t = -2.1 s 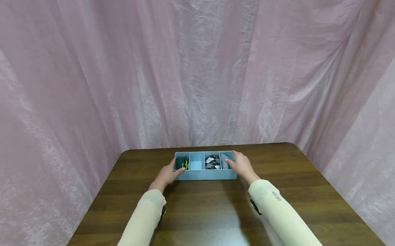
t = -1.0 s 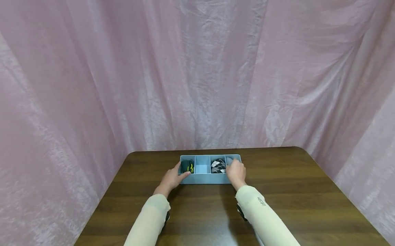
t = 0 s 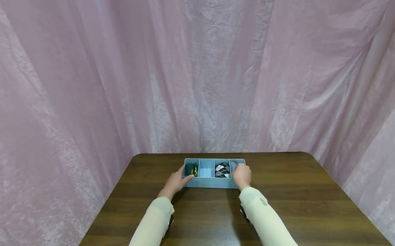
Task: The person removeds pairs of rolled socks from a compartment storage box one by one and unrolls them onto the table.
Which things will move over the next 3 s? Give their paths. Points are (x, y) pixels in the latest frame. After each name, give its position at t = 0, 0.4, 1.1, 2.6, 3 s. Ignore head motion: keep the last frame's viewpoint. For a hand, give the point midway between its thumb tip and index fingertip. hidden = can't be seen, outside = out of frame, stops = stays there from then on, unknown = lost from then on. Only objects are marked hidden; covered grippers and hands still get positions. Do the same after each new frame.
gray sock with blue logo: (234, 166) (235, 164) (226, 160) (228, 186) (232, 186)
left hand: (187, 169) (187, 169) (219, 163) (224, 179) (227, 183)
right hand: (234, 172) (235, 167) (228, 158) (228, 179) (235, 180)

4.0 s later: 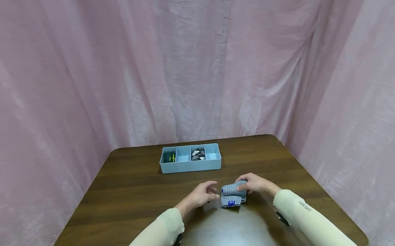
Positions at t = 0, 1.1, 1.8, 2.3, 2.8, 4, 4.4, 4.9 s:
left hand: (217, 189) (229, 200) (229, 202) (229, 205) stops
right hand: (233, 187) (237, 186) (235, 186) (234, 180) (233, 180) (232, 174) (234, 168) (232, 168)

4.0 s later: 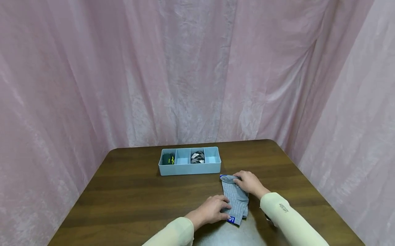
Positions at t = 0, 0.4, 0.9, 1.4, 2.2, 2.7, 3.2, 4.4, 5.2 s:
gray sock with blue logo: (236, 197) (235, 195) (235, 195) (235, 194) (235, 194) (235, 195) (227, 193) stops
gray sock with blue logo: (246, 207) (246, 206) (246, 205) (246, 205) (246, 205) (245, 204) (235, 203) (228, 206) (222, 205)
left hand: (229, 213) (228, 213) (229, 212) (228, 212) (228, 211) (229, 212) (210, 205) (206, 197) (202, 186)
right hand: (231, 178) (233, 172) (231, 172) (233, 174) (228, 172) (232, 174) (239, 180) (242, 190) (241, 190)

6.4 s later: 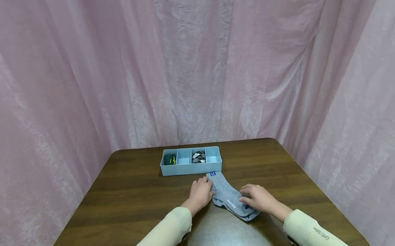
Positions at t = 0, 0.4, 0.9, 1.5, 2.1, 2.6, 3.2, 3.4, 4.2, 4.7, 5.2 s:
gray sock with blue logo: (228, 195) (226, 193) (227, 196) (229, 197) (228, 197) (233, 197) (248, 198) (253, 200) (254, 201) (256, 203) (257, 204)
gray sock with blue logo: (219, 203) (222, 203) (219, 200) (218, 199) (218, 199) (222, 202) (228, 202) stops
left hand: (212, 189) (217, 196) (215, 191) (212, 192) (214, 196) (214, 196) (214, 197) (214, 197) (217, 199) (218, 198) (215, 190)
right hand: (237, 197) (231, 202) (229, 206) (236, 194) (232, 193) (237, 190) (252, 193) (255, 196) (246, 202) (242, 196) (234, 181)

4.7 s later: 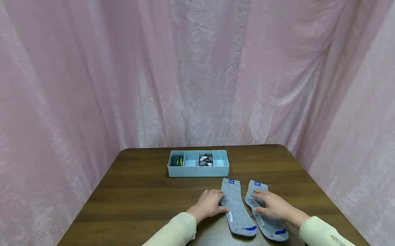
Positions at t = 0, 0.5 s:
left hand: (224, 202) (221, 194)
right hand: (249, 202) (241, 185)

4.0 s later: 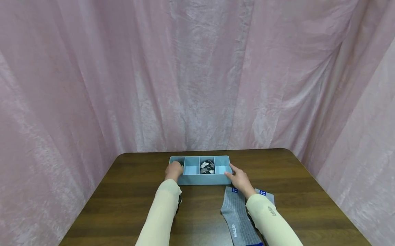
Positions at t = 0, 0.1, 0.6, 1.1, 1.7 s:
dark green socks with yellow marks: (181, 165) (181, 165) (180, 164) (176, 157) (198, 155)
left hand: (179, 169) (179, 169) (178, 170) (174, 156) (196, 151)
right hand: (226, 167) (226, 167) (226, 167) (226, 167) (217, 158)

